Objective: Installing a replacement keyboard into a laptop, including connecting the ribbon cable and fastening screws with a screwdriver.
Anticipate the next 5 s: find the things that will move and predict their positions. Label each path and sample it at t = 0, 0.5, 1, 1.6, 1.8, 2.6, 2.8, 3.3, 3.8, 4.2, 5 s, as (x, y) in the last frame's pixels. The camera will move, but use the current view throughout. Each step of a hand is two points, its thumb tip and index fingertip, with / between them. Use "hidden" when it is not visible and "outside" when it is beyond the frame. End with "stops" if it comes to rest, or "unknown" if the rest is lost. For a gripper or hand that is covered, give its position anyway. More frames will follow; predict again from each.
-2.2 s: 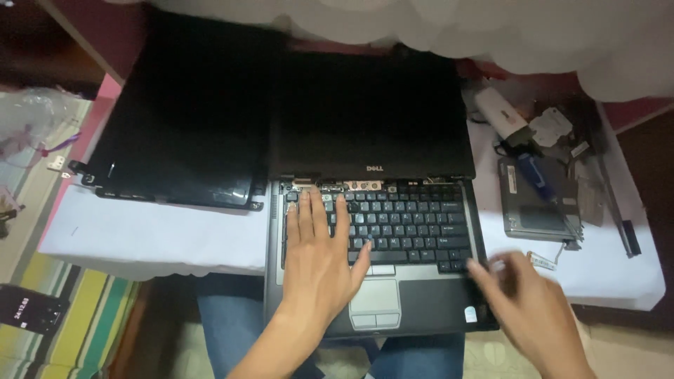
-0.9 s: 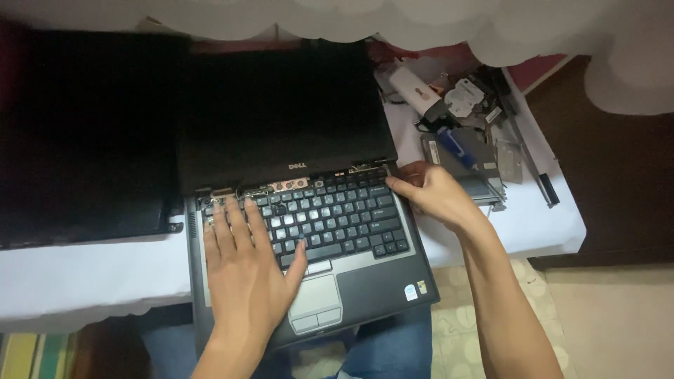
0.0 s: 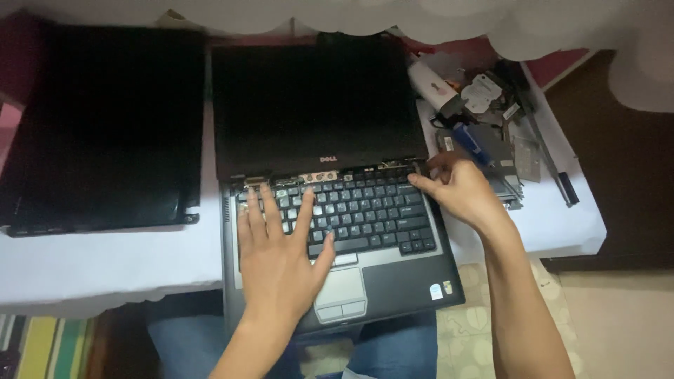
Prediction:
blue-handled screwdriver: (480, 157) (480, 157) (480, 157) (480, 157) hidden hidden hidden (479, 146) (423, 108) (214, 61) (216, 80)
left hand: (332, 237)/(308, 188) (331, 240)/(303, 189) (326, 240)/(293, 199) (326, 241)/(292, 199) (325, 240)/(291, 198) (325, 238)/(290, 191) (325, 238)/(290, 191) (325, 241)/(292, 191) (326, 239)/(291, 190) stops
right hand: (409, 177)/(425, 172) (408, 167)/(417, 169) (401, 171)/(425, 170) (395, 127)/(413, 134) (402, 130)/(418, 141) (414, 125)/(421, 142) (426, 128)/(432, 144) (460, 142)/(475, 128) (415, 98)/(443, 75) (223, 56)/(225, 39) (225, 79)/(224, 62)

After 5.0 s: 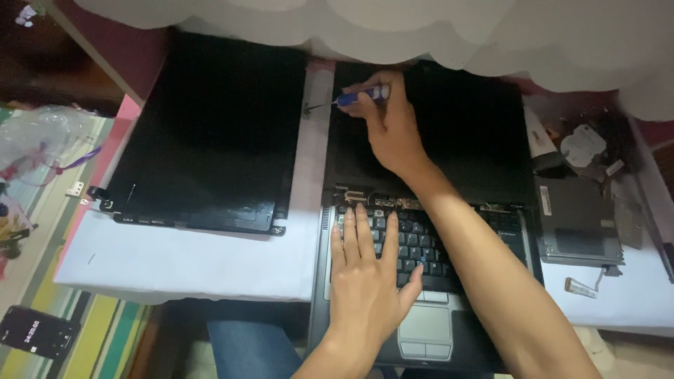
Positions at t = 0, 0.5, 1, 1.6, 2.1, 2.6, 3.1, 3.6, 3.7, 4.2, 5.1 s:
blue-handled screwdriver: (348, 99) (352, 96) (364, 84) (369, 81) (376, 80) (394, 91) (483, 200) (516, 240) (520, 248) (500, 239) (407, 190)
tiny screw: hidden hidden hidden hidden hidden (317, 108) (387, 210) (391, 234) (390, 236) (391, 236) (361, 211)
left hand: (421, 267)/(394, 214) (411, 262)/(380, 211) (299, 107)/(301, 92) (309, 95)/(312, 90) (308, 89)/(310, 97) (316, 109)/(314, 99) (389, 221)/(396, 208) (388, 243)/(392, 227) (386, 241)/(391, 226) (390, 244)/(393, 230) (389, 267)/(359, 229)
right hand: (360, 100)/(363, 84) (370, 94)/(371, 79) (396, 75)/(390, 68) (402, 73)/(398, 65) (404, 74)/(401, 66) (429, 77)/(414, 71) (534, 175)/(522, 166) (560, 210)/(546, 196) (560, 217)/(546, 202) (534, 209)/(523, 197) (390, 177)/(414, 155)

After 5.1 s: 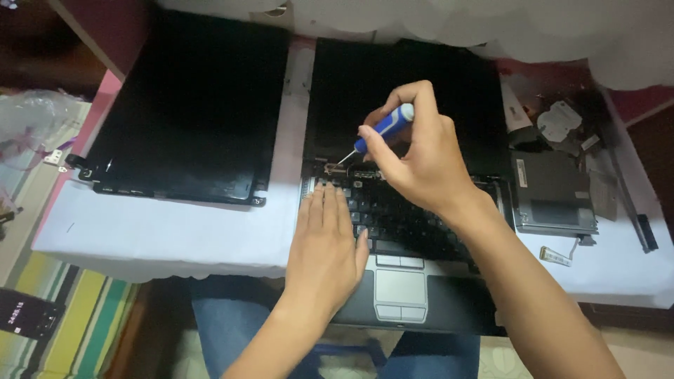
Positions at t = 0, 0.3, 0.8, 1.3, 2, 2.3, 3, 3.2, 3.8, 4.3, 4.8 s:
blue-handled screwdriver: (374, 135) (365, 133) (355, 131) (340, 133) (343, 127) (342, 142) (342, 142) (343, 131) (344, 142) (351, 128) (353, 130)
right hand: (363, 133)/(385, 109) (356, 131)/(374, 108) (340, 139)/(353, 106) (318, 125)/(353, 98) (322, 137)/(347, 88) (316, 124)/(354, 99) (315, 129)/(368, 116) (344, 146)/(338, 124) (323, 126)/(378, 125) (345, 145)/(353, 125) (358, 142)/(359, 119)

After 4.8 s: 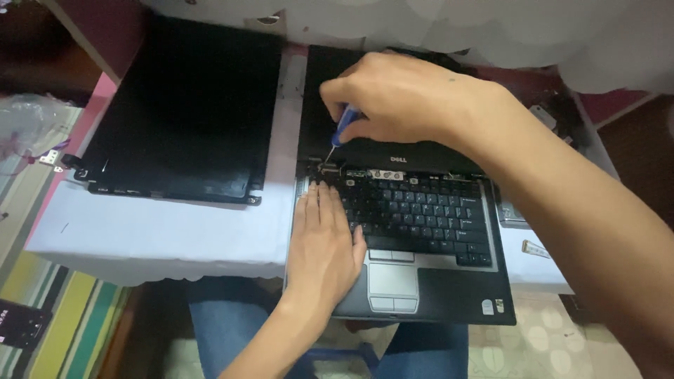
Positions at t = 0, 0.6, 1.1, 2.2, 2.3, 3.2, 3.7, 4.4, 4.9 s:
blue-handled screwdriver: (342, 128) (339, 131) (334, 142) (324, 123) (319, 124) (329, 123) (326, 118) (340, 132) (325, 56)
left hand: (363, 228)/(335, 189) (361, 228)/(334, 189) (329, 194)/(310, 157) (341, 153)/(320, 115) (332, 146)/(316, 113) (328, 150)/(330, 121) (330, 145)/(331, 126) (263, 73)/(262, 42) (268, 76)/(272, 65)
right hand: (347, 140)/(347, 118) (344, 140)/(337, 120) (321, 128)/(359, 117) (317, 132)/(323, 119) (315, 130)/(327, 124) (320, 139)/(312, 119) (318, 130)/(321, 117) (326, 138)/(328, 133) (329, 49)/(327, 52)

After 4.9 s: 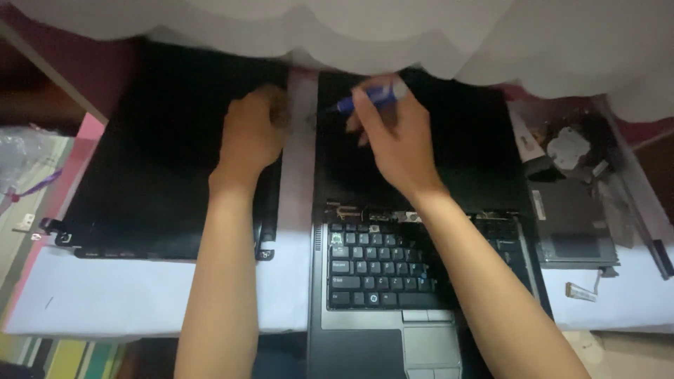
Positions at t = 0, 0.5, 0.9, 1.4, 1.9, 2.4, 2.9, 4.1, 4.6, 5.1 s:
blue-handled screwdriver: (353, 103) (341, 100) (337, 105) (345, 100) (353, 96) (351, 98) (355, 96) (381, 95) (481, 164) (532, 194)
tiny screw: hidden hidden hidden (292, 120) (295, 115) (295, 118) (298, 119) (326, 118) (409, 185) (453, 210)
left hand: (280, 116)/(284, 102) (282, 115)/(283, 113) (281, 120)/(287, 104) (289, 127)/(294, 110) (294, 120)/(299, 112) (295, 117)/(295, 112) (298, 116)/(297, 109) (327, 117)/(328, 106) (417, 191)/(421, 177) (448, 221)/(456, 203)
right hand: (359, 97)/(355, 97) (351, 87)/(348, 96) (342, 101)/(342, 99) (357, 91)/(352, 93) (370, 87)/(361, 87) (371, 82)/(358, 90) (372, 80)/(361, 89) (399, 71)/(391, 83) (508, 145)/(493, 149) (541, 181)/(530, 176)

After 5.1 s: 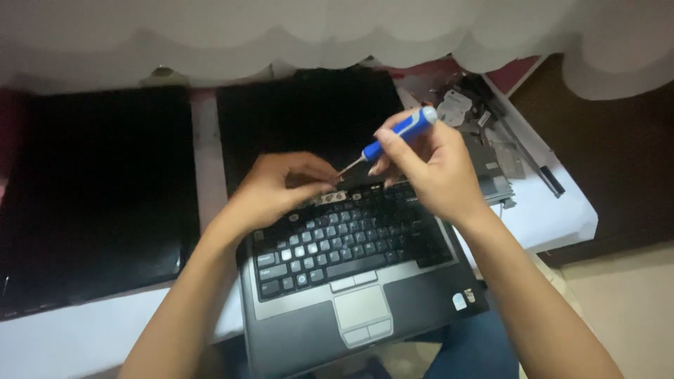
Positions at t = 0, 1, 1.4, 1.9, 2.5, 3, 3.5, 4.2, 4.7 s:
blue-handled screwdriver: (383, 145) (348, 93) (302, 92) (293, 113) (296, 111) (296, 111) (245, 111) (219, 123) (235, 112)
tiny screw: (337, 177) (302, 130) hidden hidden hidden hidden hidden hidden hidden
left hand: (333, 188)/(340, 171) (302, 146)/(307, 119) (215, 126)/(208, 106) (194, 125)/(190, 127) (191, 136)/(195, 138) (190, 130)/(183, 131) (182, 140)/(181, 136) (178, 140)/(176, 136) (187, 134)/(185, 134)
right hand: (383, 132)/(379, 131) (355, 74)/(345, 82) (320, 71)/(310, 83) (306, 92)/(299, 104) (310, 95)/(302, 103) (311, 97)/(304, 101) (249, 114)/(249, 103) (217, 120)/(220, 113) (244, 99)/(241, 105)

